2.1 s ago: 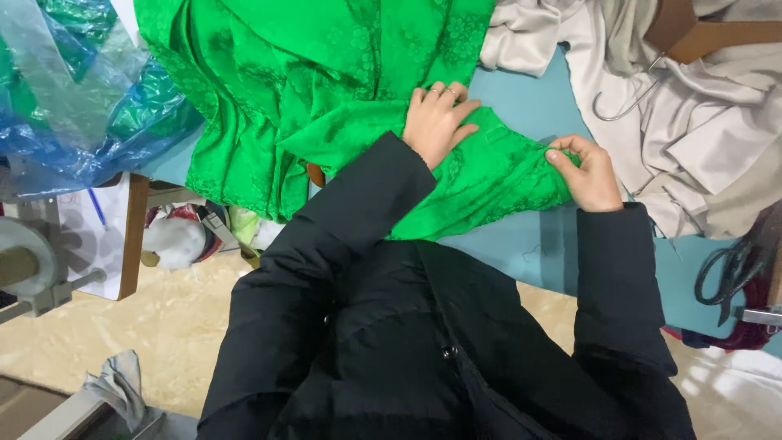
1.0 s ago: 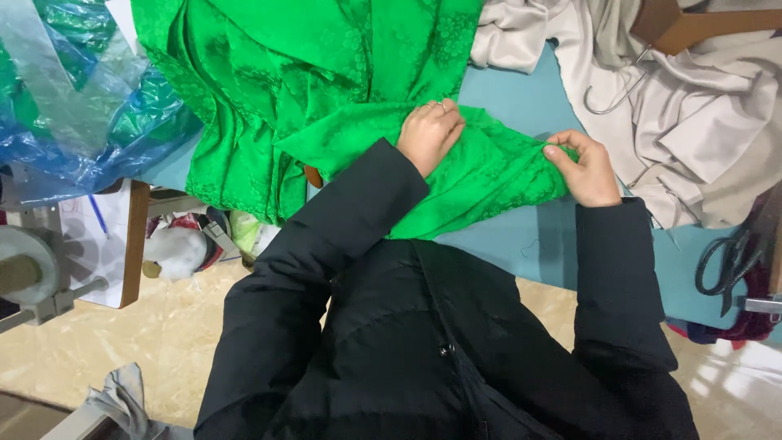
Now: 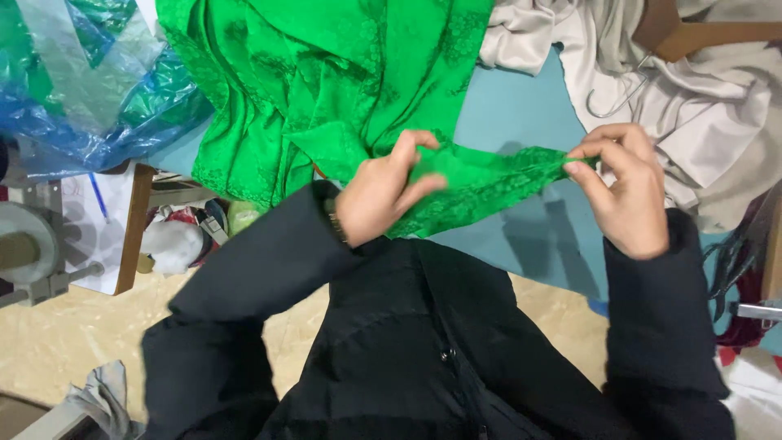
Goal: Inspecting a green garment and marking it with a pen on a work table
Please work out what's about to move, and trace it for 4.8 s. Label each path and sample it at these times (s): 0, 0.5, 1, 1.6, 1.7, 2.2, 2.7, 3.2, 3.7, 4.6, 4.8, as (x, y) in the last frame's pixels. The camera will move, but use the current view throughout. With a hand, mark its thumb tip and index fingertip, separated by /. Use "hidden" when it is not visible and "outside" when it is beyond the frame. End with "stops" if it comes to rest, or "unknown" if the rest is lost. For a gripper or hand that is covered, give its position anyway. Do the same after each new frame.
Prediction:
green patterned garment: (354, 104) (350, 77) (348, 58) (349, 86) (347, 88) (344, 86) (343, 71) (352, 47) (351, 47) (348, 52) (350, 54)

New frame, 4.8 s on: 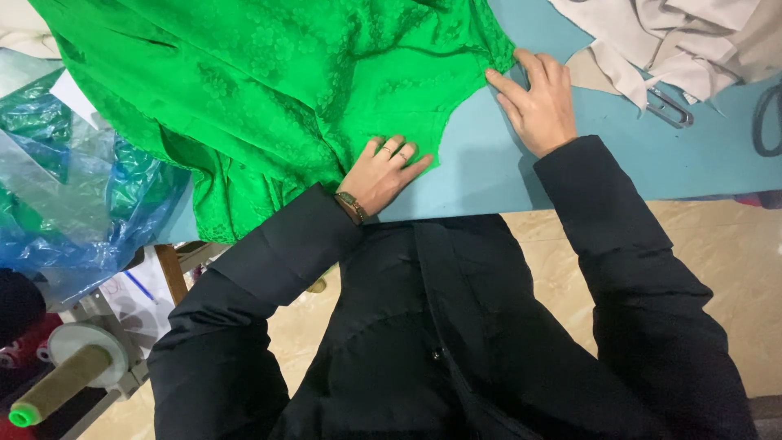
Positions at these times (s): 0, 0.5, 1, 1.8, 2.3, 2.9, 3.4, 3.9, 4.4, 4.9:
green patterned garment: (279, 83) (275, 81) (272, 66) (325, 142) stops
left hand: (412, 168)/(431, 158) (417, 176)/(423, 150) (456, 86)/(485, 71) (465, 90)/(491, 70) (460, 90)/(486, 71) (465, 76)/(474, 72) (473, 90)/(479, 74) (471, 81)/(480, 70) (345, 212)/(339, 198) (166, 296)/(159, 304)
right hand: (500, 90)/(490, 73) (500, 88)/(489, 73) (502, 87)/(492, 74) (525, 52)/(533, 25) (600, 163)/(618, 142) (659, 118)/(668, 92) (546, 149)/(535, 136) (505, 179)/(496, 164) (459, 213)/(452, 193) (395, 246)/(385, 231)

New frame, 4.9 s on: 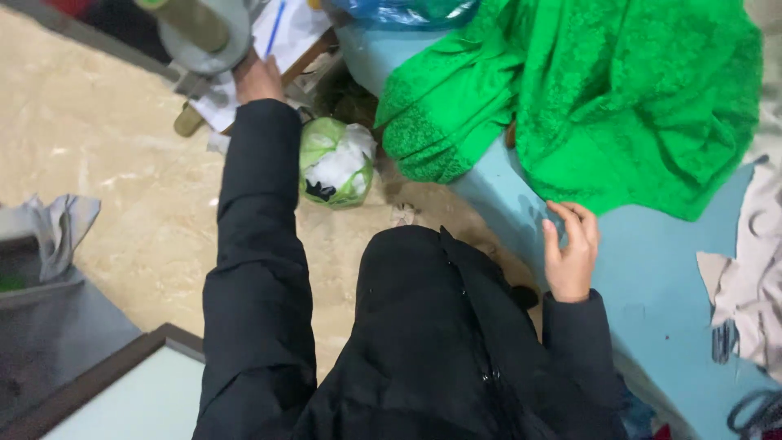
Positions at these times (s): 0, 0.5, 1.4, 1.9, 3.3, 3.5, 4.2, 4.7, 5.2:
blue pen: (276, 27) (265, 33) (683, 285) (760, 313) (639, 218) (640, 216) (637, 219) (649, 215) (648, 214)
left hand: (270, 57)/(256, 55) (263, 64)/(258, 66) (640, 267)/(619, 275) (662, 264)/(670, 252) (591, 243)/(600, 215) stops
right hand: (549, 221)/(551, 205) (544, 235)/(549, 220) (682, 281)/(658, 281) (775, 321)/(756, 311) (627, 210)/(629, 215) (627, 209)/(629, 214) (623, 211)/(625, 216) (635, 207)/(634, 212) (638, 205)/(638, 210)

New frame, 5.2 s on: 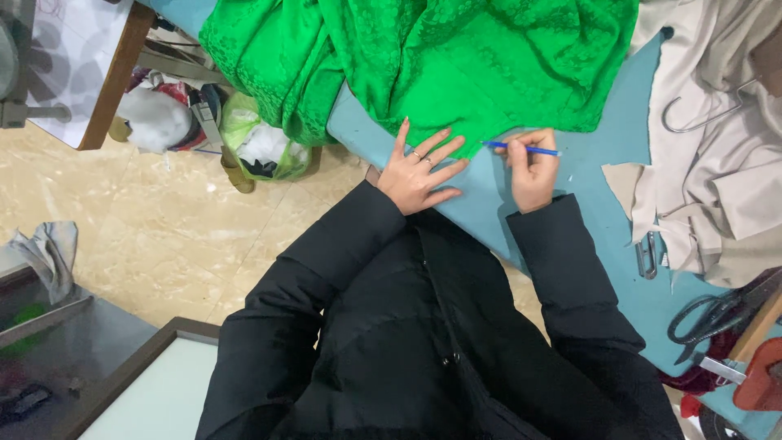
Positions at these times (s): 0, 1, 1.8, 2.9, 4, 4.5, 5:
blue pen: (523, 148) (544, 140) (537, 144) (539, 151) (550, 151) (538, 148) (543, 149)
left hand: (463, 192)/(468, 164) (463, 191)/(468, 164) (461, 188)/(469, 164) (473, 176)/(509, 123) (465, 174)/(506, 121) (461, 170)/(505, 119) (461, 170)/(504, 119)
right hand: (516, 138)/(519, 144) (542, 131)/(541, 136) (540, 134)/(540, 138) (546, 144)/(541, 149) (553, 143)/(547, 149) (540, 135)/(536, 144) (551, 139)/(545, 145)

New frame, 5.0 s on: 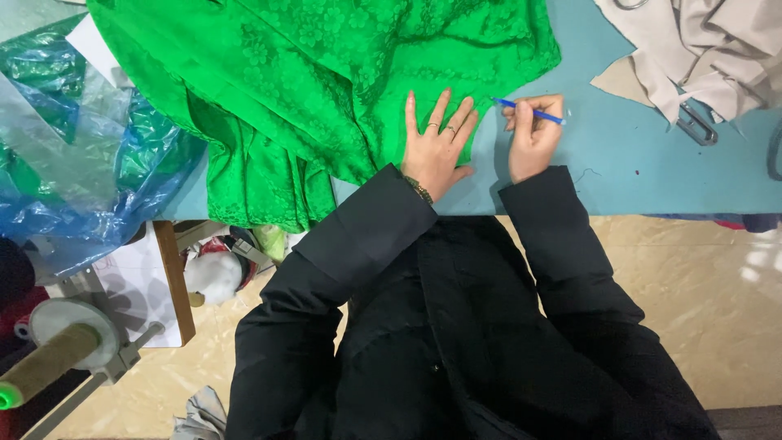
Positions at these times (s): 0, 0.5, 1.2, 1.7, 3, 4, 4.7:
blue pen: (528, 110) (558, 104) (524, 131) (514, 142) (513, 139) (512, 128) (514, 117)
left hand: (469, 172)/(477, 111) (468, 171)/(476, 111) (466, 200)/(463, 147) (471, 201)/(466, 158) (470, 198)/(466, 161) (473, 199)/(471, 156) (474, 199)/(471, 156)
right hand: (529, 98)/(528, 105) (555, 93)/(552, 95) (521, 122)/(525, 127) (505, 134)/(511, 137) (502, 135)/(507, 139) (500, 124)/(506, 127) (502, 113)/(507, 115)

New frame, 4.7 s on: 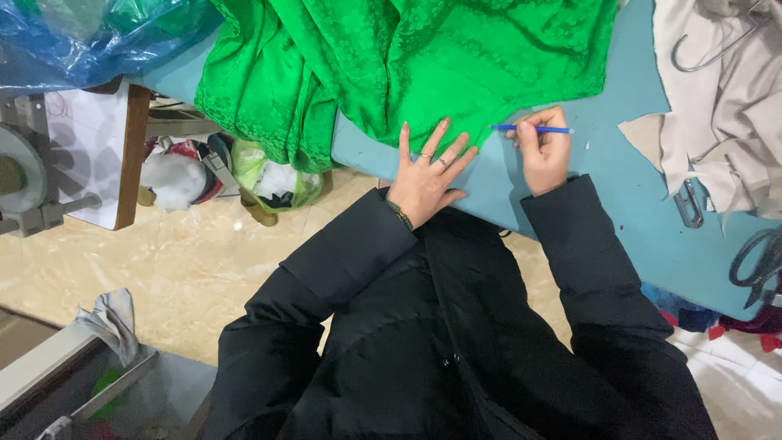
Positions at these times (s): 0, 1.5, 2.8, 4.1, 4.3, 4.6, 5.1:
blue pen: (533, 128) (552, 117) (539, 123) (560, 114) (539, 134) (532, 138) (525, 147)
right hand: (523, 119)/(528, 124) (549, 108)/(549, 110) (531, 114)/(533, 118) (562, 106)/(561, 108) (539, 123)/(538, 128) (528, 128)/(527, 134) (515, 136)/(518, 143)

